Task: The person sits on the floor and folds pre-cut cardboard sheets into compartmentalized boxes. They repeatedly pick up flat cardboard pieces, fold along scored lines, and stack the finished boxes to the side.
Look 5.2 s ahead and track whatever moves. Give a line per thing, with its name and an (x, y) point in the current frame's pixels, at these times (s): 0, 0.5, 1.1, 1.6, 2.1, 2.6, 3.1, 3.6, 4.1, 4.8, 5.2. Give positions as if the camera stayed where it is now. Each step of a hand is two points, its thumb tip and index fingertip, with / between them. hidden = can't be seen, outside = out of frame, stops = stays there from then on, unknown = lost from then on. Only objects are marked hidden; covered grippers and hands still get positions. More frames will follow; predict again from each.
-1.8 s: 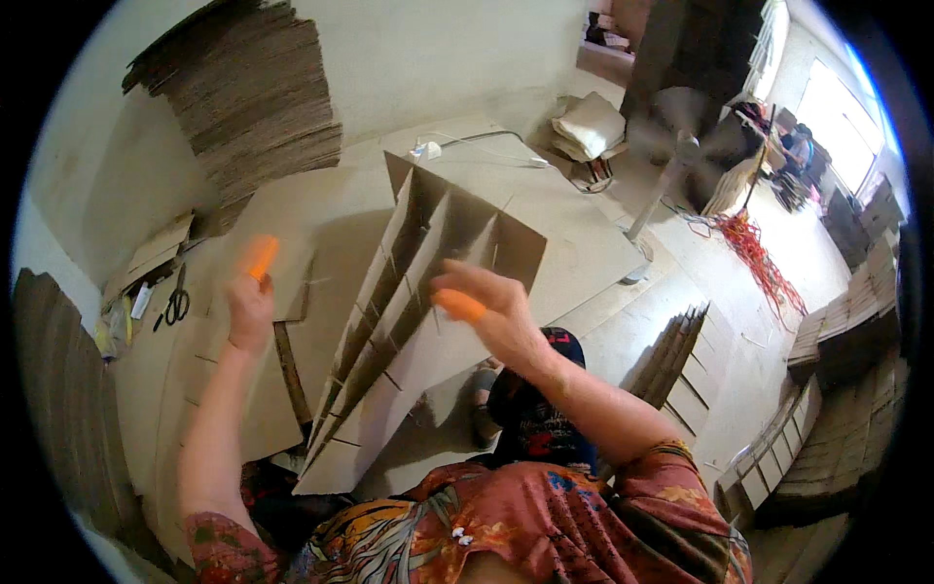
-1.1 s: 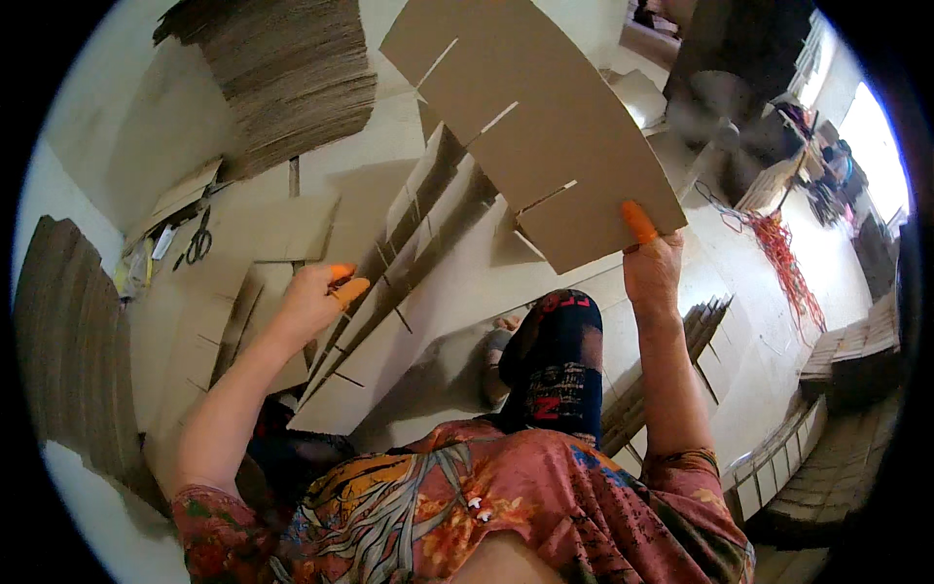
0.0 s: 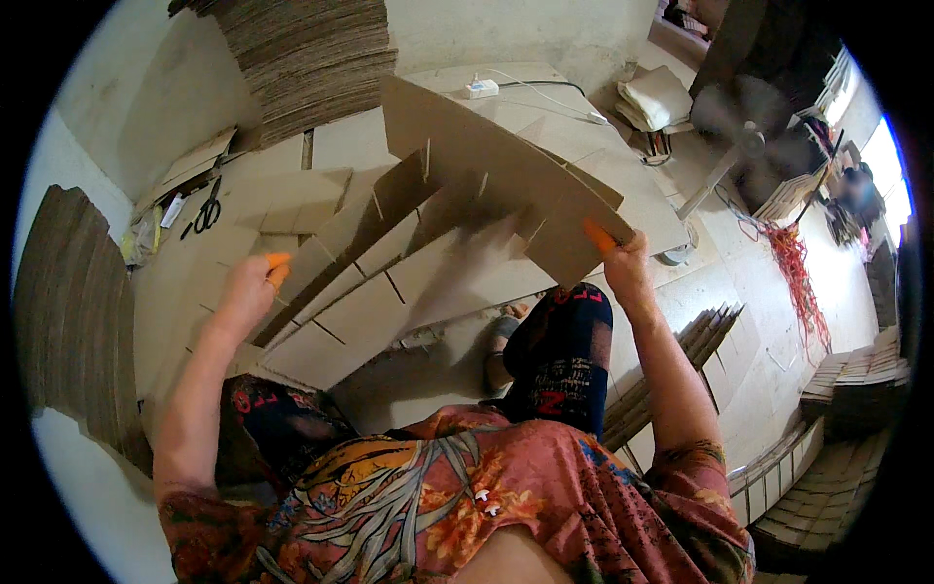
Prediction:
cardboard divider grid: (423, 248) (427, 225) (447, 265) (446, 247) (438, 230) (443, 219) (408, 221) (399, 257) stops
slotted cardboard sheet: (504, 172) (498, 160) (514, 196) (496, 210) (481, 173) (484, 159) stops
slotted cardboard sheet: (289, 201) (289, 201) (289, 201) (289, 201) (289, 201) (291, 196) (273, 158) (465, 102) (480, 132) (466, 157) (464, 170)
left hand: (290, 264)/(290, 247) (471, 254)/(478, 238) (446, 222)/(433, 216) (414, 181)/(401, 169) (309, 214)/(315, 206) (308, 225)/(311, 218) (276, 175)/(277, 163) (375, 275)/(381, 208) (165, 526)/(63, 419) (231, 315)/(200, 193) (347, 214)/(336, 184)
right hand: (593, 227)/(589, 219) (577, 220)/(575, 213) (592, 269)/(593, 220) (573, 270)/(555, 228) (570, 216)/(557, 187) (527, 159)/(542, 133) (492, 155)/(491, 129) (587, 169)/(582, 151) (590, 213)/(588, 190) (569, 227)/(569, 208) (563, 232)/(562, 220)

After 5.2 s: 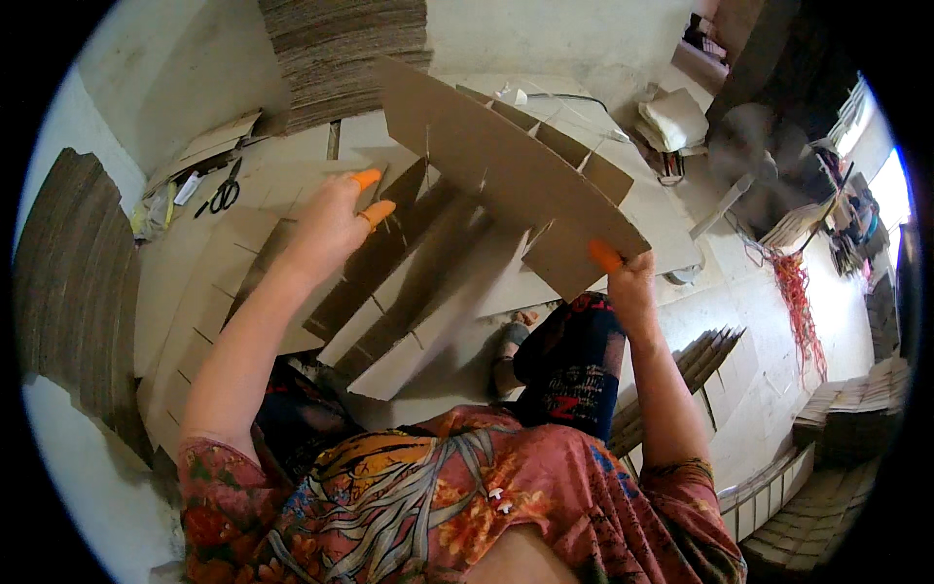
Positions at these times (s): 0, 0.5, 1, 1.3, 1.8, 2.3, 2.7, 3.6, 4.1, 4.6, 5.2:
cardboard divider grid: (445, 248) (456, 239) (465, 251) (465, 251) (478, 239) (463, 244) (469, 221) (484, 192) (413, 252) (419, 246) (418, 239)
slotted cardboard sheet: (511, 172) (517, 170) (496, 195) (501, 204) (496, 207) (495, 211) (496, 210) (502, 178) hidden hidden hidden
slotted cardboard sheet: (320, 190) (320, 190) (320, 190) (320, 190) (320, 190) (320, 190) (320, 190) (308, 123) (497, 135) (484, 144) (479, 151)
left hand: (384, 204)/(373, 173) (391, 180)/(381, 151) (386, 145)/(379, 135) (427, 171)/(408, 166) (506, 284)/(490, 273) (393, 206)/(374, 206) (322, 206)/(324, 200) (287, 158)/(291, 143) (348, 261)/(356, 231) (320, 294)/(321, 283) (327, 293)/(330, 287)
right hand: (592, 242)/(591, 229) (595, 242)/(593, 226) (580, 257)/(580, 251) (577, 252)/(586, 260) (568, 273)/(568, 271) (585, 279)/(566, 231) (581, 255)/(562, 220) (546, 217)/(561, 176) (595, 207)/(599, 180) (590, 240)/(596, 218) (577, 240)/(582, 223)

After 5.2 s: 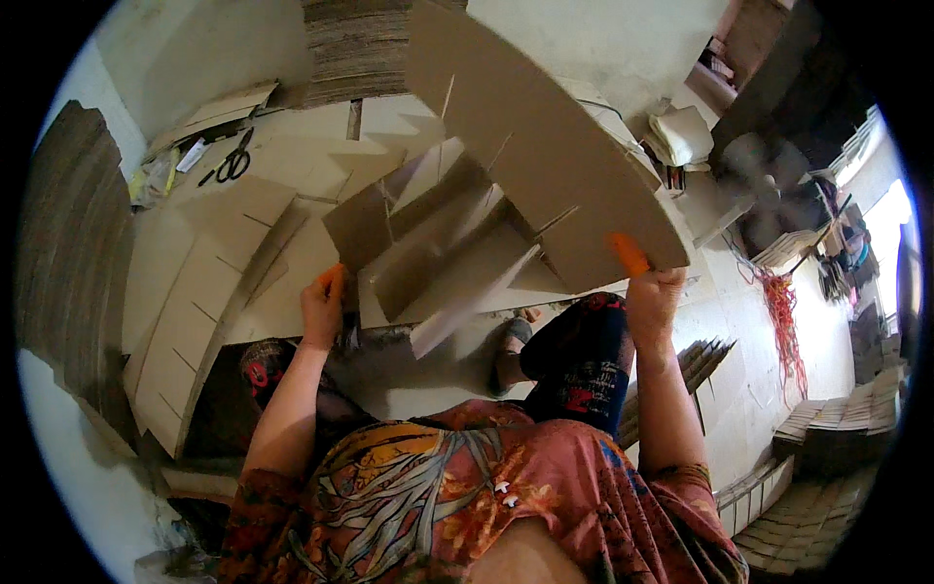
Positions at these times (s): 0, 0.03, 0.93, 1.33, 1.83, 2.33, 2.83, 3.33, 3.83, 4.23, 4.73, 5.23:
cardboard divider grid: (445, 226) (444, 227) (478, 231) (486, 235) (493, 227) (502, 216) (507, 214) (503, 209) (497, 196) (505, 187) (434, 242) (434, 242)
slotted cardboard sheet: (543, 146) (545, 143) (511, 190) (523, 202) (524, 201) (524, 202) (517, 200) (501, 223) (513, 207) (510, 204) hidden hidden
slotted cardboard sheet: (333, 169) (333, 169) (333, 169) (333, 169) (333, 169) (333, 169) (333, 169) (333, 169) (335, 171) (334, 160) (514, 166) (509, 185)
left hand: (341, 274)/(344, 269) (341, 274)/(344, 268) (338, 274)/(339, 264) (325, 276)/(327, 267) (438, 236)/(438, 227) (442, 232)/(438, 218) (395, 189)/(382, 173) (383, 187)/(386, 193) (356, 204)/(362, 187) (343, 159)/(343, 159) (465, 272)/(499, 247) (357, 293)/(358, 277)
right hand: (617, 241)/(623, 226) (617, 240)/(621, 226) (577, 269)/(579, 266) (598, 272)/(614, 243) (609, 288)/(606, 230) (611, 290)/(599, 232) (615, 293)/(597, 238) (601, 298)/(577, 251) (598, 269)/(586, 225) (586, 270)/(582, 231) (581, 218)/(569, 198) (617, 286)/(617, 269)

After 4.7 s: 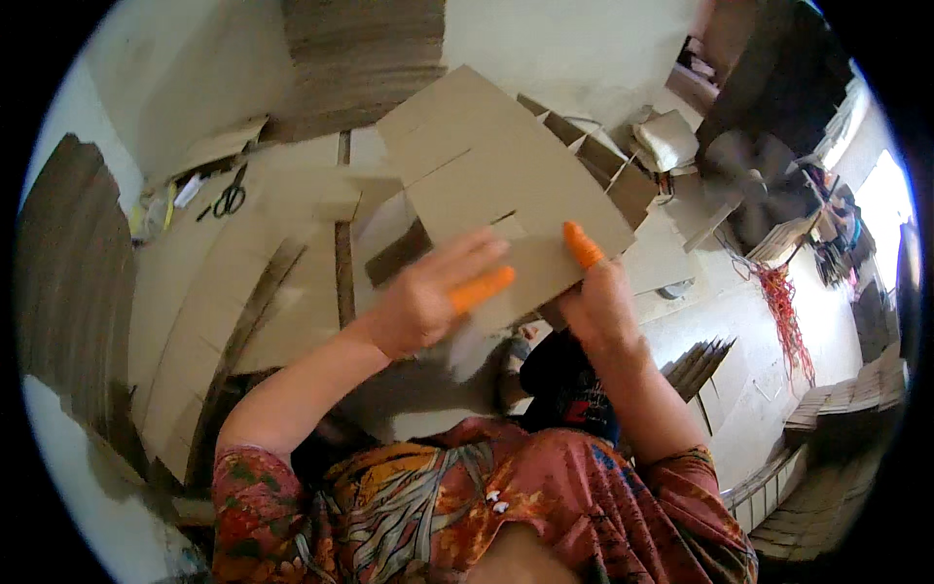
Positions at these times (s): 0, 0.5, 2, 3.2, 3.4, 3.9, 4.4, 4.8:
cardboard divider grid: (576, 153) (576, 153) (576, 153) (576, 153) (512, 224) (565, 267) (827, 312) (703, 428)
slotted cardboard sheet: (499, 190) (495, 208) (480, 205) (453, 262) (453, 262) hidden hidden hidden
left hand: (461, 295)/(492, 268) (358, 323)/(357, 307) (364, 312)/(368, 296) (363, 311)/(366, 300) (360, 302)/(367, 286) (527, 393)/(536, 355) (431, 383)/(430, 377) (428, 409)/(425, 405)
right hand: (567, 234)/(555, 215) (608, 295)/(606, 279) (578, 288)/(578, 267) (578, 303)/(606, 259) (633, 224)/(659, 206) (565, 286)/(565, 252) (786, 371)/(810, 340) (678, 432)/(689, 425)

